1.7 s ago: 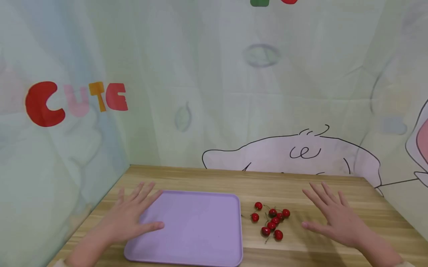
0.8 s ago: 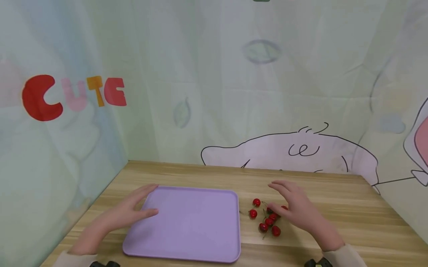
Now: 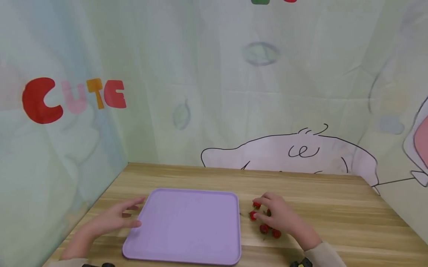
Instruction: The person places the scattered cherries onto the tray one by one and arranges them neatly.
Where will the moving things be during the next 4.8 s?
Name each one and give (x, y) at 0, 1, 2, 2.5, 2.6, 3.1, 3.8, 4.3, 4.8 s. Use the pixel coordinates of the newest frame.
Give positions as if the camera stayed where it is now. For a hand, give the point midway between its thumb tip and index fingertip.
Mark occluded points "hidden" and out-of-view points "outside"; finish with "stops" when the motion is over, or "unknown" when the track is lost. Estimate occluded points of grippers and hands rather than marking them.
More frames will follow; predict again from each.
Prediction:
red cherry: (253, 216) (253, 215) (253, 216) (255, 212) (254, 208) (233, 193) (196, 179) (179, 187) (174, 198)
left hand: (137, 208) (134, 218) stops
right hand: (245, 207) (244, 215) (243, 217) (244, 212) (243, 209) (222, 194) (186, 182) (170, 189) (165, 200)

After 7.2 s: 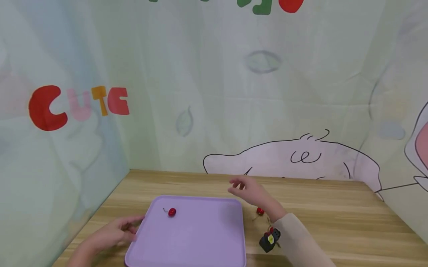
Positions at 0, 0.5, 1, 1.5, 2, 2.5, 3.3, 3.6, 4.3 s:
red cherry: (260, 211) (260, 211) (260, 211) (260, 210) (259, 210) (259, 207) (240, 184) (227, 180) (203, 187)
right hand: (220, 186) (243, 191) (250, 202) (251, 209) (250, 210) (249, 206) (230, 185) (218, 182) (194, 189)

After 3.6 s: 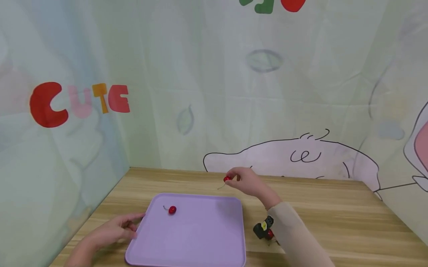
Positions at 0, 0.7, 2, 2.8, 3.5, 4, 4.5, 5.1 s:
red cherry: (227, 179) (203, 185) (189, 204) (189, 208) stops
right hand: (218, 180) (194, 187) (180, 205) (181, 208) (181, 208) (185, 200) (201, 190) (227, 187)

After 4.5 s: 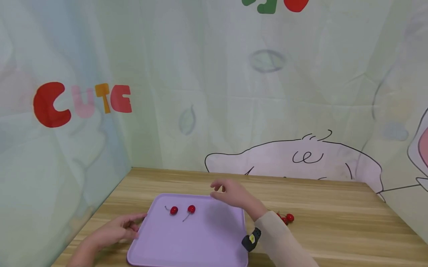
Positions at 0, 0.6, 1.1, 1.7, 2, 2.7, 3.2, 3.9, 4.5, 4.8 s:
right hand: (203, 191) (229, 187) (255, 189) (278, 200) (280, 203) (279, 209) (278, 213) stops

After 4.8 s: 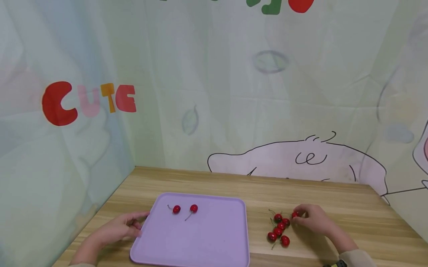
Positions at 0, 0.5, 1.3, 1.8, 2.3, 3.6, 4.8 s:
red cherry: (295, 216) (297, 207) (273, 193) (252, 191) (236, 192) (213, 206) (209, 210)
right hand: (283, 215) (285, 208) (262, 194) (241, 193) (226, 193) (204, 206) (200, 210)

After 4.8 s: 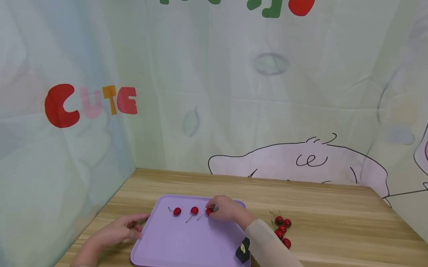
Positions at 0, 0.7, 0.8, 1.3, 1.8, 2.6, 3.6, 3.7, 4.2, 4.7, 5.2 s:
red cherry: (287, 222) (287, 222) (287, 222) (287, 222) (287, 222) (287, 222) (287, 213) (285, 208) (259, 196) (240, 196) (227, 205)
right hand: (201, 212) (204, 207) (207, 204) (234, 197) (265, 203) (275, 216) (273, 211) (269, 208) (246, 198) (226, 197) (214, 206)

